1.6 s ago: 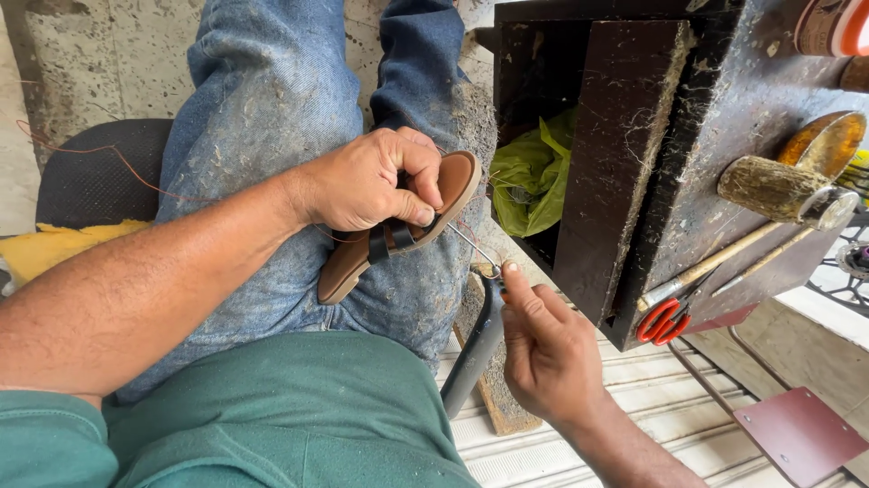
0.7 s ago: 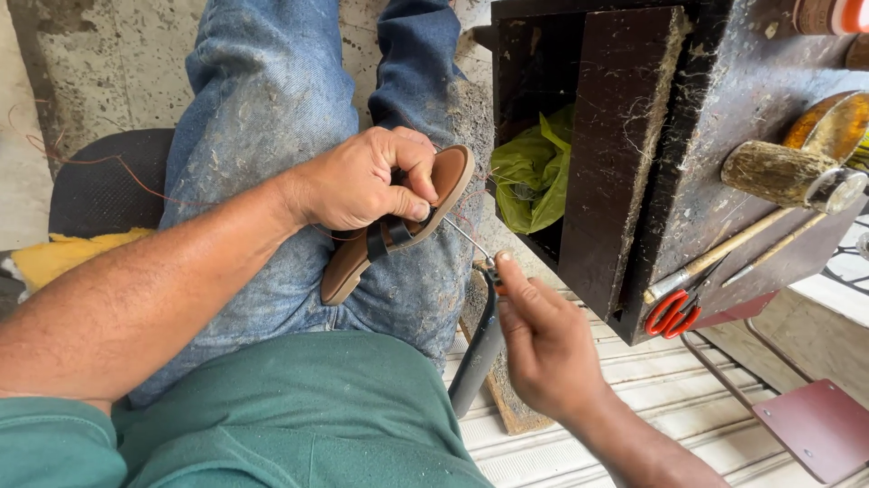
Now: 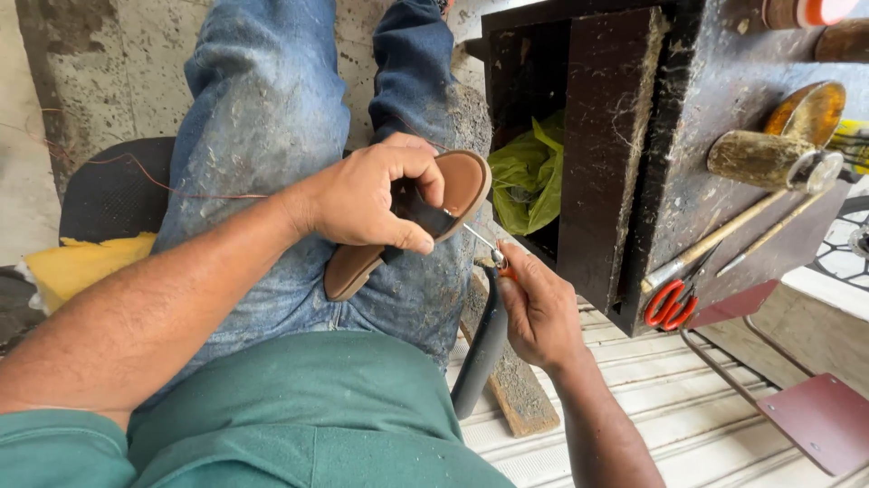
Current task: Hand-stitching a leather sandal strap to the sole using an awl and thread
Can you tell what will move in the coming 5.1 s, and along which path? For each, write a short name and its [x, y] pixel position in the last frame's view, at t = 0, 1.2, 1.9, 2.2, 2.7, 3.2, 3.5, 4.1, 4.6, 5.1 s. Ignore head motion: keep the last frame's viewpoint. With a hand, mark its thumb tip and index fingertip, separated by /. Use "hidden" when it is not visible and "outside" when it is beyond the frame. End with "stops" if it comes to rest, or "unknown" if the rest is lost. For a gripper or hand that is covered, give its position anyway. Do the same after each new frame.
brown sandal with black straps: [411, 224] [398, 219] [396, 212] [399, 210] [420, 255] [429, 286] [432, 279] [413, 235] [406, 199] [402, 199]
orange-handled awl: [498, 259] [481, 225] [482, 212] [493, 221] hidden hidden hidden hidden [521, 255] [442, 260]
thin reddish-brown thread: [183, 194] [183, 194] [265, 249] [340, 360] [208, 329] [231, 338] [241, 323] [231, 293] [245, 272] [242, 263]
left hand: [428, 249]/[431, 206] [424, 239]/[437, 179] [123, 251]/[123, 256] [176, 351]/[238, 339] [327, 286]/[375, 271] [371, 384]/[356, 333] [386, 367]/[364, 334] [400, 263]/[399, 246] [410, 286]/[394, 234] [392, 248]/[378, 230]
right hand: [505, 280]/[499, 240] [459, 215]/[480, 192] [465, 205]/[477, 196] [477, 212]/[479, 212] [467, 268]/[469, 271] [467, 308]/[474, 320] [473, 306]/[471, 313] [455, 242]/[472, 236] [450, 213]/[489, 230] [447, 273]/[456, 242]

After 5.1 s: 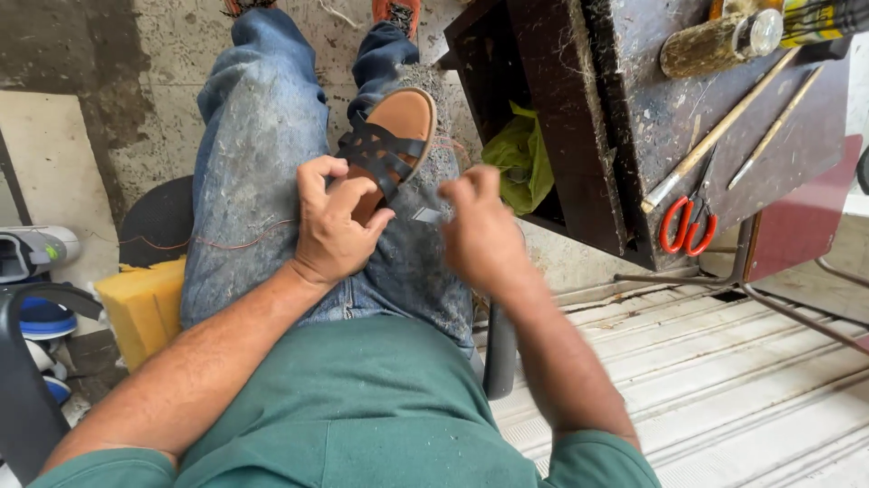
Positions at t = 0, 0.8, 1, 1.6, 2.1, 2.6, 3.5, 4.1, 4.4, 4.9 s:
brown sandal with black straps: [384, 163] [364, 168] [364, 168] [371, 170] [359, 177] [351, 162] [359, 169] stops
orange-handled awl: [437, 218] [410, 298] stops
thin reddish-brown thread: [258, 239] [343, 176] [409, 129] [415, 121] [391, 132] [415, 114] [422, 140] [426, 156] [418, 149] [404, 129]
left hand: [388, 213]/[369, 193] [333, 174]/[321, 172] [359, 146]/[340, 118] [397, 159]/[387, 113] [374, 160]/[370, 111] [370, 154]/[359, 116] [377, 153]/[369, 116] [386, 154]/[379, 114] [381, 154]/[372, 116] [378, 169]/[355, 110]
right hand: [445, 231]/[445, 197] [436, 149]/[464, 115] [421, 123]/[448, 105] [438, 122]/[459, 120] [408, 133]/[426, 127] [433, 141]/[434, 141] [450, 228]/[460, 221] [468, 248]/[473, 218] [479, 213]/[482, 216] [423, 139]/[430, 144]

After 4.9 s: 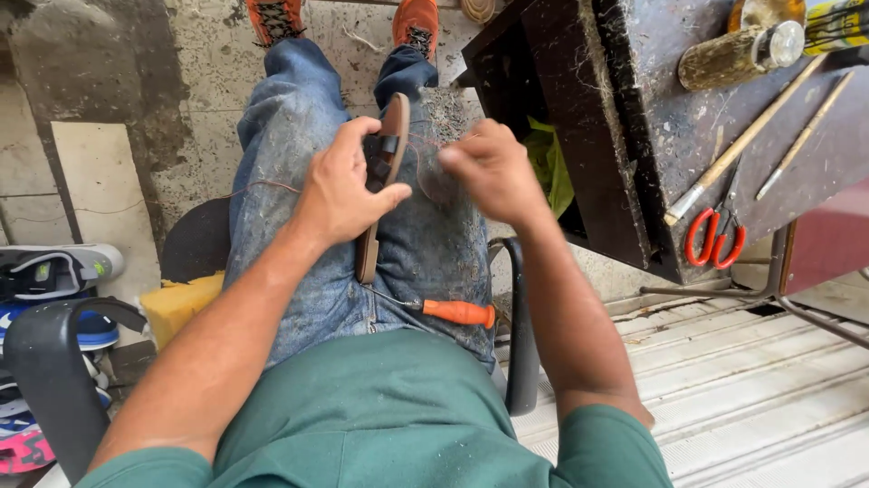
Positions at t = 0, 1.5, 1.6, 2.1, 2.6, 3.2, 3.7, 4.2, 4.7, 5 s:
brown sandal with black straps: [383, 186] [374, 183] [375, 183] [375, 192] [375, 191] [381, 188] [392, 215] [443, 232] [434, 221] [395, 221]
orange-handled awl: [433, 308] [433, 308] [433, 308] [433, 308] [433, 308] [443, 325] [499, 282] [545, 228] [539, 220] [509, 270]
thin reddish-brown thread: [425, 146] [354, 196] [351, 194] [338, 244] [278, 167] stops
left hand: [400, 185]/[378, 130] [335, 216]/[341, 242] [320, 207]/[336, 239] [314, 302]/[313, 337] [231, 254]/[212, 259] [400, 179]/[382, 159] [403, 205]/[398, 176] [475, 278]/[443, 262] [451, 246]/[438, 236] [407, 196]/[409, 172]
right hand: [444, 156]/[451, 161] [365, 151]/[407, 117] [366, 152]/[414, 127] [373, 158]/[409, 148] [394, 183]/[426, 138] [455, 328]/[456, 325] [475, 294]/[483, 277] [487, 238]/[514, 238] [499, 235]/[518, 233] [503, 285]/[509, 254]

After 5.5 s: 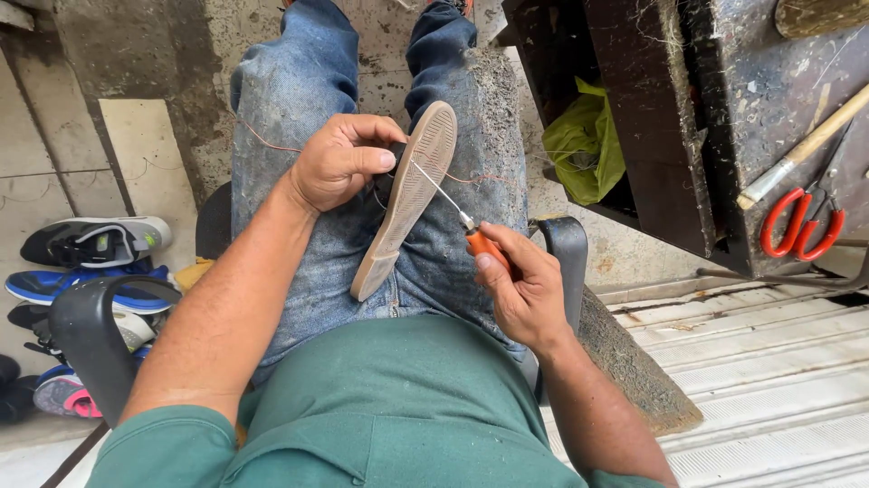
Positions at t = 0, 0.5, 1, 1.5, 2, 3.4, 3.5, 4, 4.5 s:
brown sandal with black straps: [405, 199] [403, 200] [407, 200] [414, 222] [412, 215] stops
orange-handled awl: [474, 236] [470, 242] [459, 244] [523, 256] [523, 237] [504, 230] stops
left hand: [394, 163]/[408, 144] [391, 163]/[408, 143] [402, 166]/[410, 148] [442, 195]/[450, 180] [444, 193]/[451, 180] [438, 191]/[441, 181] stops
right hand: [485, 256]/[484, 227] [477, 258]/[475, 229] [472, 264]/[465, 235] [534, 276]/[528, 246] [541, 260]/[528, 231] [519, 253]/[507, 225] stops

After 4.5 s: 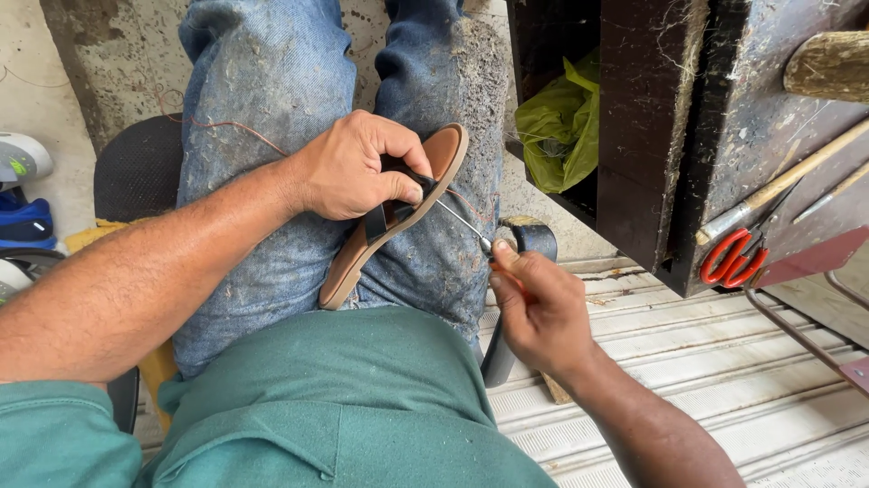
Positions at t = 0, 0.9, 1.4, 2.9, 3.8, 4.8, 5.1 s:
brown sandal with black straps: [395, 217] [396, 218] [394, 213] [390, 221] [375, 219] [389, 199] [391, 198]
thin reddish-brown thread: [248, 130] [248, 130] [248, 130] [248, 130] [248, 130] [178, 244] [182, 237]
left hand: [425, 197]/[429, 183] [426, 193]/[430, 178] [425, 190]/[429, 176] [419, 201]/[422, 172] [417, 188]/[383, 136] [328, 156]/[379, 175] [373, 148]/[371, 194]
right hand: [497, 273]/[496, 244] [494, 270]/[489, 243] [490, 270]/[485, 239] [491, 263]/[483, 232] [431, 173]/[438, 167] [458, 164]/[456, 158] [456, 164]/[453, 163]

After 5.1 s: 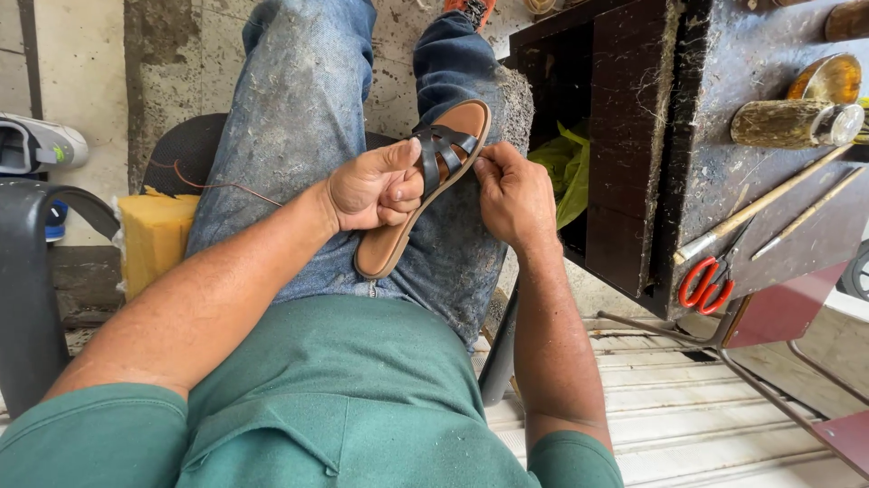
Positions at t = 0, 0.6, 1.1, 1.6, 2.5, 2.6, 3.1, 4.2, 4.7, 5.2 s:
brown sandal with black straps: [424, 186] [422, 188] [417, 182] [412, 180] [403, 176] [402, 175] [405, 178] [401, 176] stops
orange-handled awl: hidden hidden [532, 203] [491, 215] [436, 303] stops
thin reddish-brown thread: [244, 188] [251, 191] [264, 194] [474, 145] [450, 155] [456, 154] [461, 156] [473, 135] [470, 156] [456, 139]
left hand: [418, 138]/[408, 179] [439, 199]/[431, 181] [425, 200]/[409, 176] [416, 204]/[405, 163] [425, 165]/[420, 86] [422, 164]/[419, 88] [425, 167]/[428, 100] [429, 193]/[423, 112] [418, 196]/[424, 135] [346, 224]/[339, 176]
right hand: [481, 163]/[478, 164] [475, 168]/[473, 163] [452, 156]/[491, 176] [474, 246]/[495, 219] [466, 188]/[479, 154] [461, 194]/[476, 177] [466, 220]/[496, 205] [512, 171]/[553, 152] [512, 190]/[532, 212] [497, 149]/[521, 142]

